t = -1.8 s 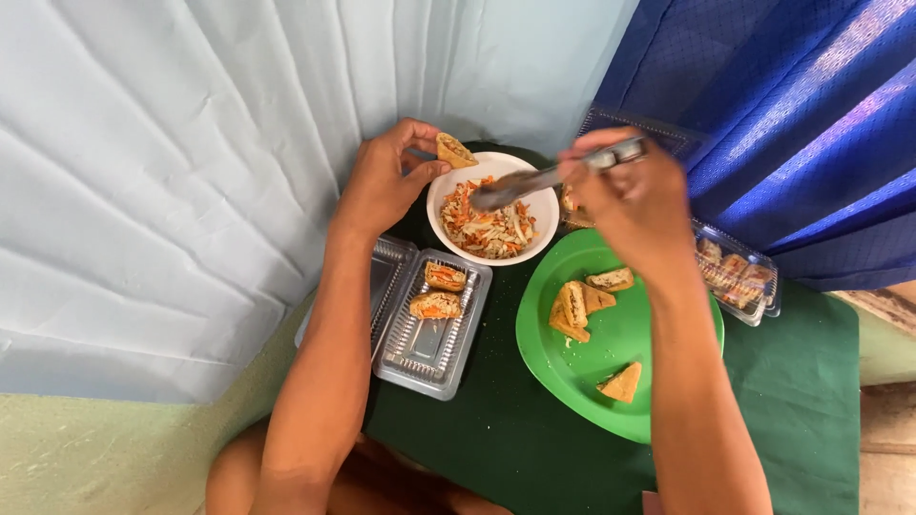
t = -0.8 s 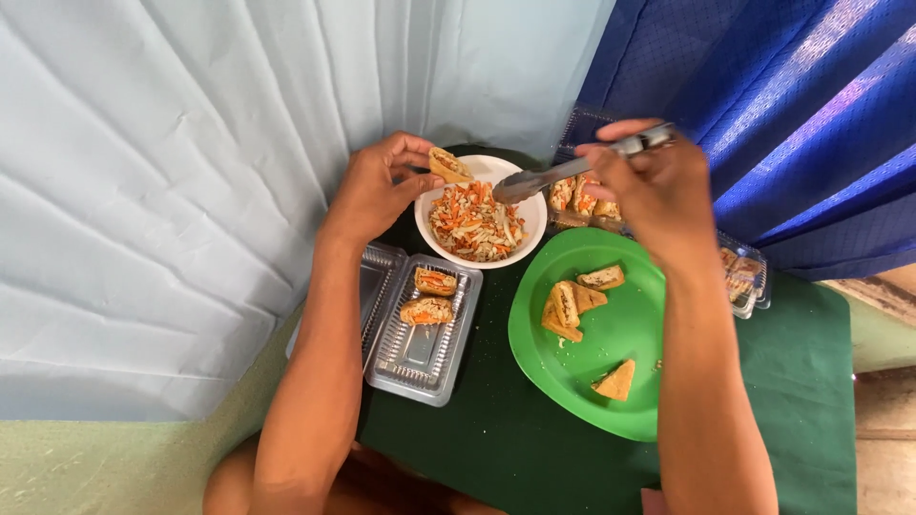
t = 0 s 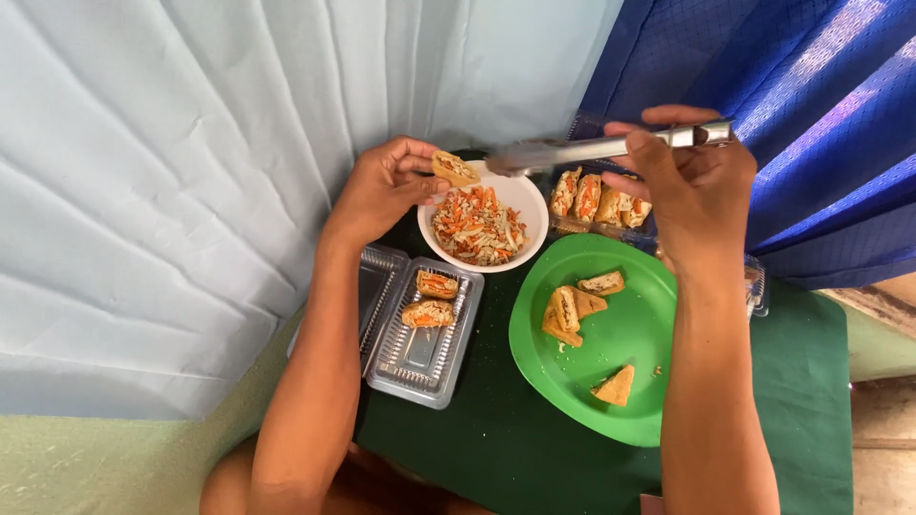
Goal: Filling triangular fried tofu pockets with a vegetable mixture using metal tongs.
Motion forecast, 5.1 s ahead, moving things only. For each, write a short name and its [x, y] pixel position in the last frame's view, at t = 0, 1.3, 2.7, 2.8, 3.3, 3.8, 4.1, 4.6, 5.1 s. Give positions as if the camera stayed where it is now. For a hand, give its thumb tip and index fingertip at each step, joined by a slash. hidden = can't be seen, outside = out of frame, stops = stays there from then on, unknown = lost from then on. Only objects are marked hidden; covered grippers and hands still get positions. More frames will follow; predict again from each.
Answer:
metal tongs: [608, 147] [587, 158] [585, 148] [599, 147] [541, 187] [517, 205] [546, 186] [577, 171] [565, 184]
triangular fried tofu pocket: [454, 170] [466, 187] [448, 181] [444, 171] stops
left hand: [441, 188]/[441, 159] [451, 201]/[458, 171] [451, 199]/[450, 160] [446, 192]/[445, 156] [435, 186]/[436, 155] [435, 189]/[438, 161] stops
right hand: [635, 137]/[650, 115] [605, 157]/[620, 123] [636, 128]/[638, 118] [645, 129]/[649, 119] [559, 161]/[566, 153] [534, 189]/[540, 183] [550, 175]/[562, 160] [584, 159]/[595, 147] [572, 178]/[583, 160]

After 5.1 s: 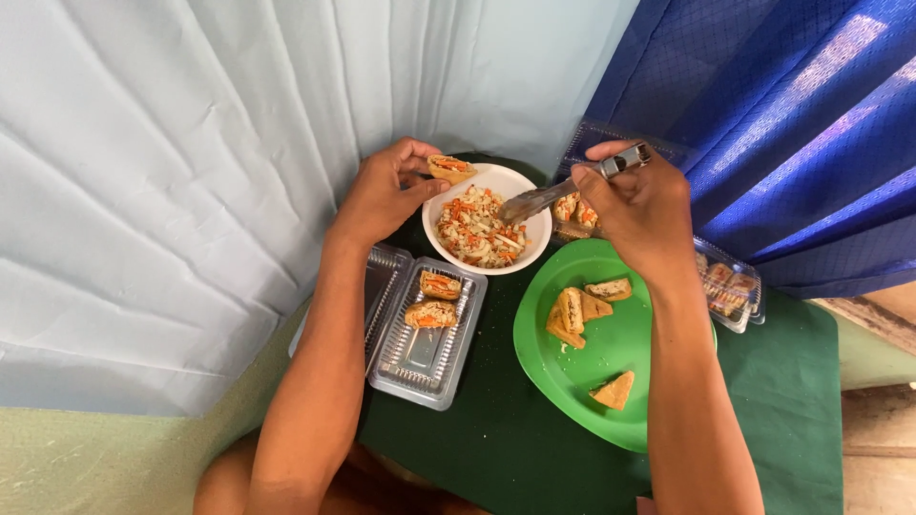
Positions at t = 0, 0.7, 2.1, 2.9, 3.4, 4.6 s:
metal tongs: [572, 183] [588, 152] [555, 180] [599, 157] [598, 145] [590, 172]
triangular fried tofu pocket: [451, 169] [458, 176] [462, 177] [471, 186] [467, 182] [458, 175]
left hand: [443, 186]/[439, 158] [453, 197]/[452, 163] [457, 195]/[455, 163] [459, 205]/[465, 176] [457, 204]/[466, 169] [451, 197]/[451, 165]
right hand: [580, 178]/[591, 160] [634, 134]/[634, 123] [551, 178]/[563, 160] [624, 150]/[640, 125] [650, 131]/[653, 116] [616, 154]/[626, 147]

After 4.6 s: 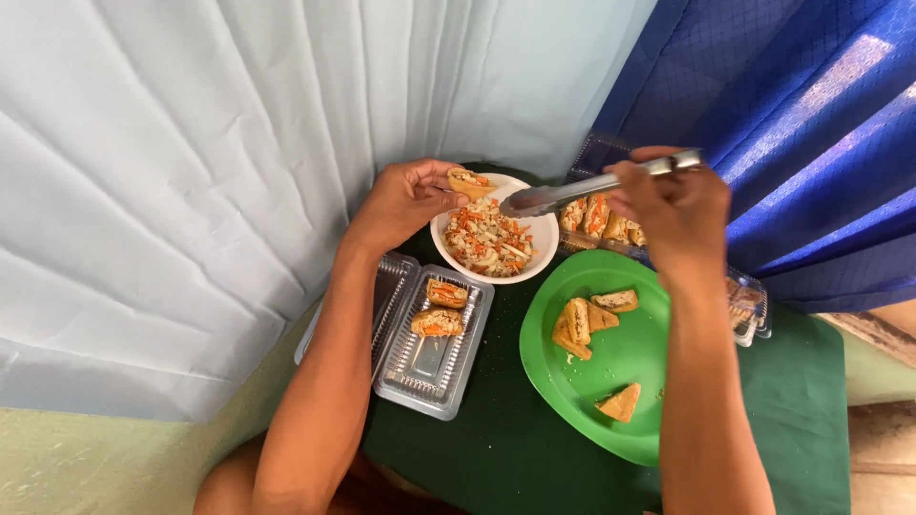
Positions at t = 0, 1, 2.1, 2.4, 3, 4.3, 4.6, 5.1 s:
metal tongs: [601, 182] [583, 187] [590, 164] [603, 161] [591, 170] [574, 190] [619, 176] [592, 175]
triangular fried tofu pocket: [469, 183] [470, 185] [471, 187] [475, 187] [478, 192] [472, 191] [472, 192] [480, 201]
left hand: [462, 204]/[462, 173] [463, 206]/[463, 175] [470, 209]/[465, 175] [470, 209]/[469, 173] [473, 211]/[477, 176] [465, 210]/[467, 176] [464, 212]/[466, 177] [469, 220]/[481, 190]
right hand: [628, 164]/[637, 158] [594, 176]/[609, 164] [635, 148]/[638, 140] [652, 144]/[658, 137] [631, 154]/[633, 144] [581, 185]/[592, 171] [647, 161]/[651, 148] [626, 165]/[635, 141]

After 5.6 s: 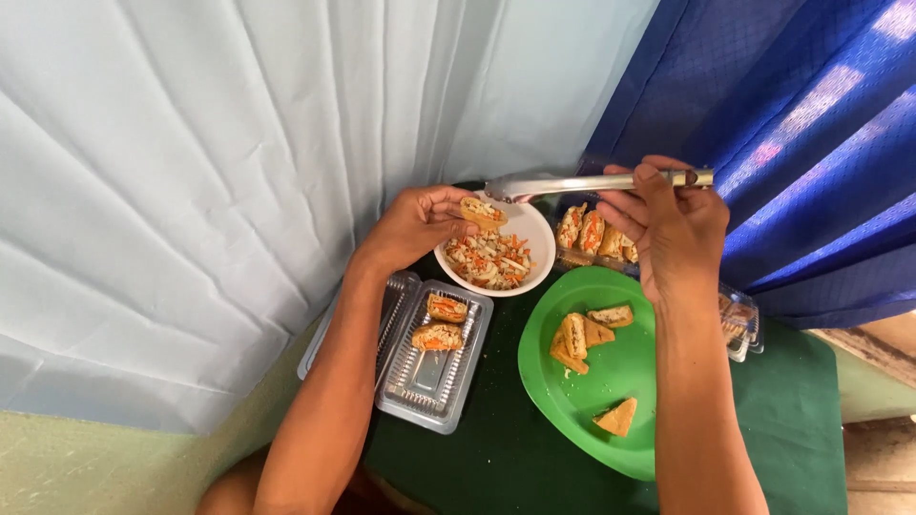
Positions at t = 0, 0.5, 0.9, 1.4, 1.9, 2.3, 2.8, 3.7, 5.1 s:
metal tongs: [600, 183] [594, 189] [593, 187] [575, 196] [579, 207] [561, 216] [609, 202] [613, 186] [550, 218]
triangular fried tofu pocket: [481, 213] [481, 212] [481, 212] [477, 212] [471, 202] [472, 206] [473, 208] [474, 206] [462, 198]
left hand: [476, 231]/[479, 200] [475, 230]/[478, 199] [477, 230]/[480, 197] [476, 230]/[477, 197] [467, 222]/[465, 191] [468, 225]/[467, 194] [468, 227]/[470, 195] [468, 224]/[469, 192] [458, 213]/[456, 186]
right hand: [649, 169]/[650, 164] [648, 173]/[643, 170] [646, 172]/[641, 168] [625, 178]/[622, 184] [591, 197]/[600, 187] [568, 210]/[579, 202] [633, 186]/[636, 176] [657, 171]/[662, 163] [551, 218]/[562, 198]

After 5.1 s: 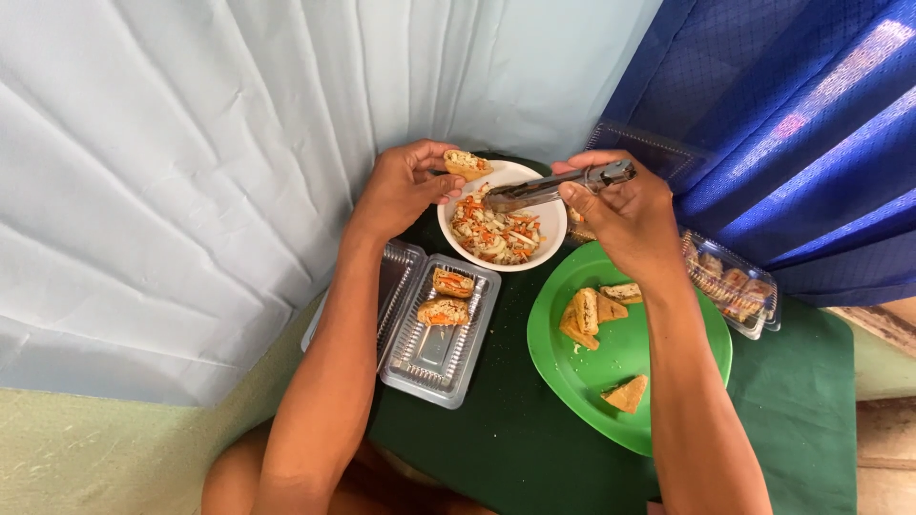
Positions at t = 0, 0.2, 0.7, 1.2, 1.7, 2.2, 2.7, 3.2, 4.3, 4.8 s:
metal tongs: [558, 186] [553, 188] [549, 186] [637, 156] [619, 151] [596, 160] [652, 152] [564, 187] [595, 174] [589, 180]
triangular fried tofu pocket: [465, 166] [465, 165] [465, 163] [469, 168] [485, 180] [484, 178] [485, 171] [448, 169] [456, 184] [459, 188]
left hand: [461, 182]/[459, 152] [458, 181]/[458, 153] [459, 180]/[459, 152] [461, 188]/[464, 154] [475, 202]/[481, 169] [479, 196]/[480, 158] [478, 192]/[480, 157] [456, 188]/[437, 159] [464, 202]/[443, 173] [466, 206]/[447, 179]
right hand: [560, 186]/[572, 164] [552, 190]/[563, 167] [550, 193]/[560, 169] [665, 160]/[683, 125] [657, 155]/[674, 118] [647, 142]/[645, 142] [708, 136]/[707, 134] [576, 170]/[588, 156] [605, 162]/[617, 147] [604, 167]/[613, 155]

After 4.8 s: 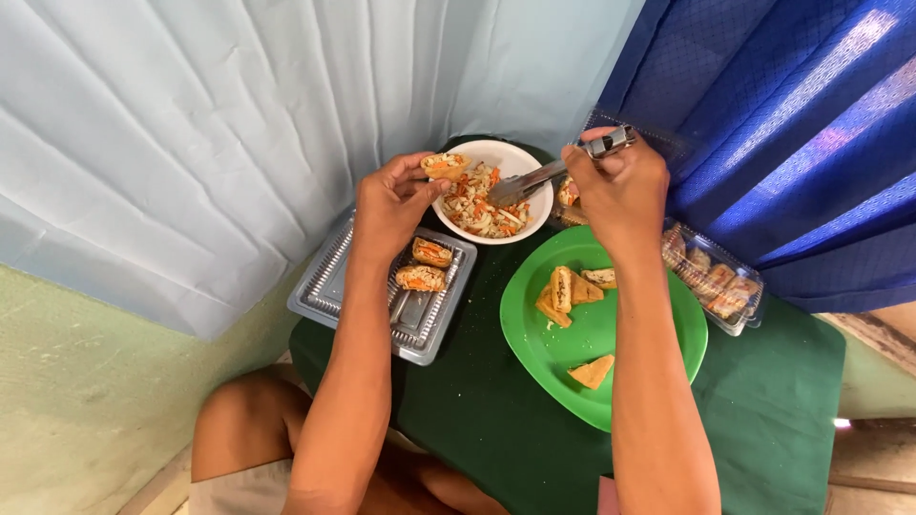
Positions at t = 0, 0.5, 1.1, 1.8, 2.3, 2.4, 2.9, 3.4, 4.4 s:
metal tongs: [561, 166] [600, 138] [528, 142] [566, 133] [567, 143] [574, 141] [577, 138] [550, 150] [556, 158]
triangular fried tofu pocket: [444, 167] [442, 170] [432, 165] [452, 176] [451, 178] [452, 179] [454, 179] [448, 178] [463, 187]
left hand: [449, 184]/[434, 158] [448, 189]/[433, 161] [439, 182]/[418, 165] [450, 194]/[444, 161] [451, 197]/[443, 165] [446, 201]/[440, 167] [451, 199]/[445, 165] [451, 195]/[444, 161] [464, 204]/[457, 170]
right hand: [575, 154]/[586, 144] [633, 119]/[645, 113] [559, 123]/[574, 124] [606, 111]/[622, 108] [601, 124]/[618, 112] [616, 124]/[627, 106] [619, 117]/[635, 105] [589, 128]/[598, 126] [597, 131]/[600, 131]

